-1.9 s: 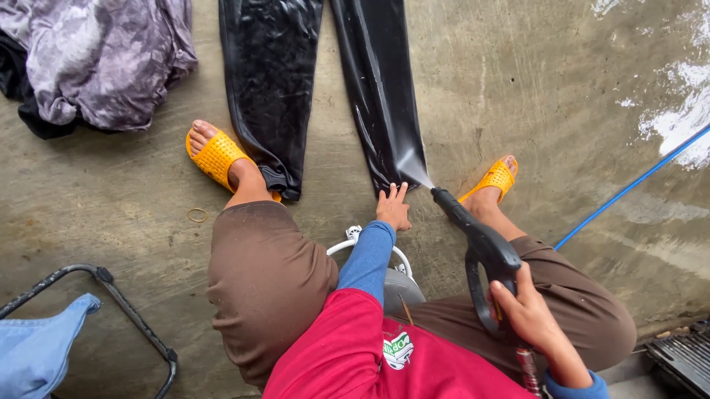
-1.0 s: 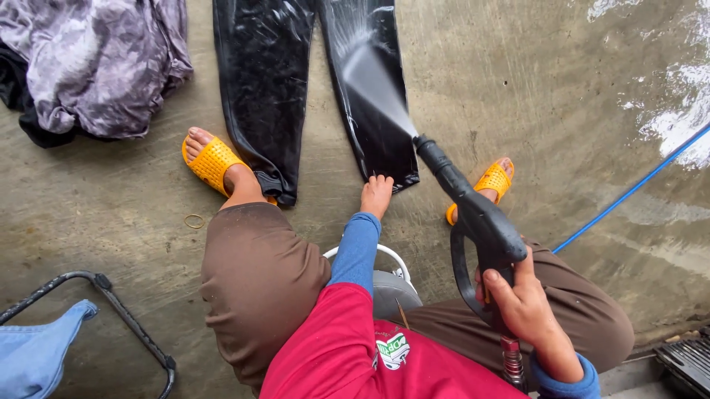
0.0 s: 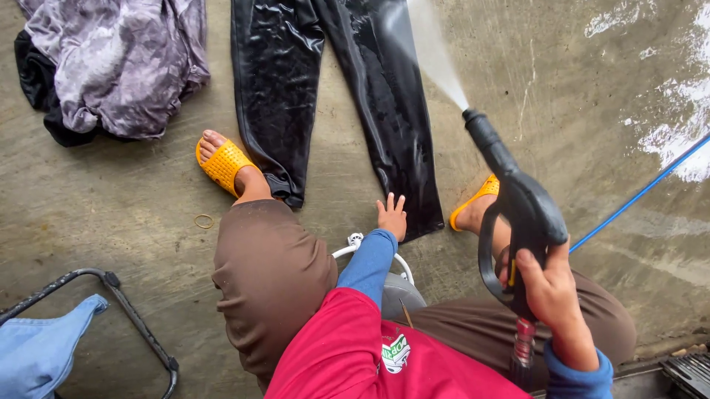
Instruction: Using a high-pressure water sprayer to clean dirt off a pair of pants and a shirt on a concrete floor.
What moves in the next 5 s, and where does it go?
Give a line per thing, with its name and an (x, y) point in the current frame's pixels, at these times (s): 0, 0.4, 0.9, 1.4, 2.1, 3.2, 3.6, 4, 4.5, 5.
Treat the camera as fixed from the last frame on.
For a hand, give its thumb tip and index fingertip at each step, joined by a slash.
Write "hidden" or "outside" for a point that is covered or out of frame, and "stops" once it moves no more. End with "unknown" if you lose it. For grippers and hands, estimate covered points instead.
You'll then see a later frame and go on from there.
black pants: (355, 55) (356, 62) (356, 61) (357, 62) (360, 75) (375, 83) (373, 77) stops
black pressure spray gun: (524, 205) (453, 221) (488, 211) (507, 195) (481, 220) (519, 234) (519, 234) (511, 239) (500, 239) (499, 236)
left hand: (400, 223)/(404, 213) (401, 226)/(405, 213) (395, 216)/(401, 213) (423, 224)/(419, 225) (348, 195)/(351, 191) (386, 152)/(380, 129) (391, 139)/(387, 129) (383, 135)/(384, 131) (385, 141)/(385, 138) (385, 142)/(385, 141)
right hand: (516, 250)/(524, 242) (460, 258)/(470, 249) (495, 252)/(501, 247) (511, 232)/(517, 225) (491, 256)/(495, 230) (523, 277)/(531, 271) (521, 276)/(528, 270) (518, 284)/(523, 279) (509, 287)/(513, 281) (506, 281)/(511, 279)

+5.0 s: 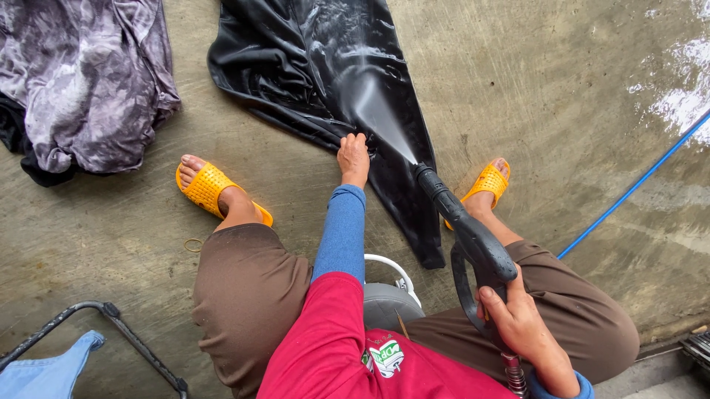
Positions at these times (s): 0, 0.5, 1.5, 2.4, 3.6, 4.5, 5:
black pants: (338, 78) (337, 78) (340, 99) (320, 122) (314, 137) (302, 128) (293, 124)
black pressure spray gun: (475, 241) (474, 242) (475, 253) (498, 276) (449, 285) (422, 276) (440, 264)
left hand: (363, 144)/(363, 143) (358, 146)/(363, 146) (364, 214)/(364, 214) (380, 221)/(386, 218) (399, 254)/(391, 239) (378, 238)/(383, 223) (367, 211)/(371, 209)
right hand: (483, 288)/(490, 284) (481, 289)/(487, 284) (483, 297)/(490, 292) (509, 329)/(510, 327) (467, 327)/(470, 312) (439, 318)/(442, 296) (455, 312)/(462, 307)

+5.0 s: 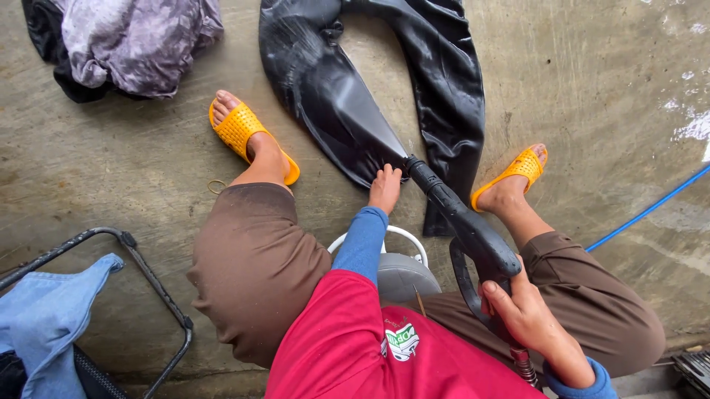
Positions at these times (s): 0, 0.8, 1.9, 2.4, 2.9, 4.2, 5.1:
black pants: (333, 78) (362, 88) (392, 57) (390, 71) (391, 69) (384, 81) (384, 83)
black pressure spray gun: (477, 235) (464, 243) (484, 209) (460, 238) (481, 222) (532, 196) (575, 156)
left hand: (395, 180)/(399, 178) (410, 215)/(406, 187) (425, 232)/(435, 228) (403, 210)/(408, 180) (395, 191)/(410, 180) (416, 202)/(429, 184) (412, 192)/(427, 180)
right hand: (488, 284)/(493, 281) (476, 284)/(481, 267) (493, 265)/(496, 255) (475, 281)/(481, 267) (491, 277)/(490, 273) (534, 243)/(534, 241) (568, 203)/(551, 217)

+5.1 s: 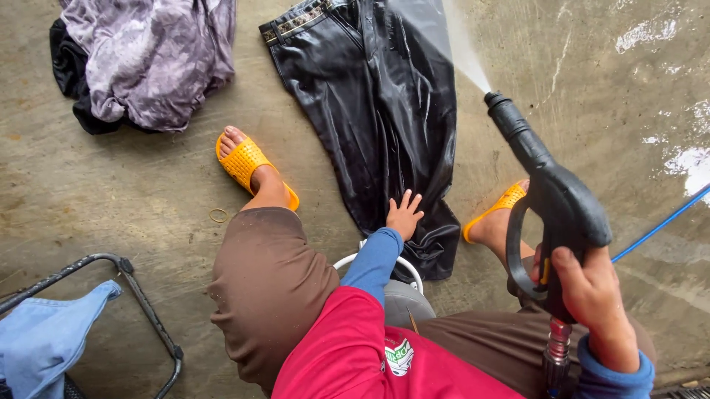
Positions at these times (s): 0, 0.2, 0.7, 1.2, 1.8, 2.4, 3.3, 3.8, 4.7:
black pants: (383, 122) (382, 121) (382, 119) (378, 115) (376, 118) (383, 117) (422, 113) (396, 100) outside
black pressure spray gun: (557, 199) (507, 212) (474, 215) (471, 206) (501, 189) (490, 197) (483, 211) (635, 217) hidden
left hand: (408, 223)/(423, 213) (409, 222)/(422, 213) (408, 226)/(422, 214) (407, 225)/(423, 214) (405, 226)/(423, 214) (341, 133)/(323, 126) (423, 177)/(409, 140) (349, 106)/(353, 108) outside
right hand: (553, 243)/(538, 255) (516, 252)/(524, 240) (484, 263)/(487, 250) (481, 262)/(482, 245) (496, 240)/(514, 212) (494, 251)/(497, 231) (490, 256)/(498, 226) (603, 258)/(625, 233) (506, 178)/(505, 170)

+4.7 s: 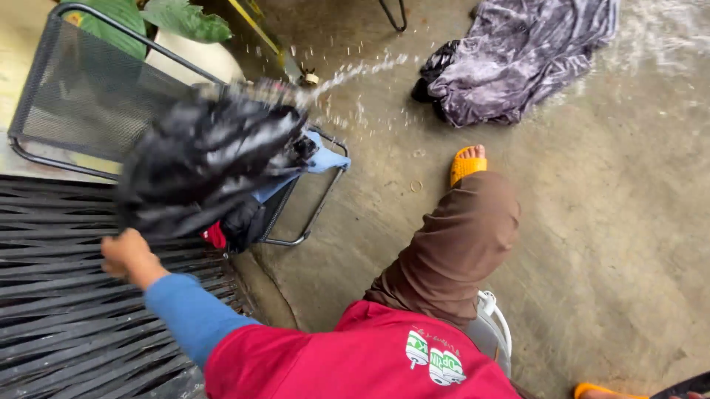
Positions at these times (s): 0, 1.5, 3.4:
black pants: (211, 161) (394, 148) (394, 148)
purple tie-dye shirt: (519, 58) (606, 50) outside
left hand: (153, 214)/(133, 206) outside outside
right hand: (693, 353)/(697, 351) (589, 302)/(634, 292) unknown

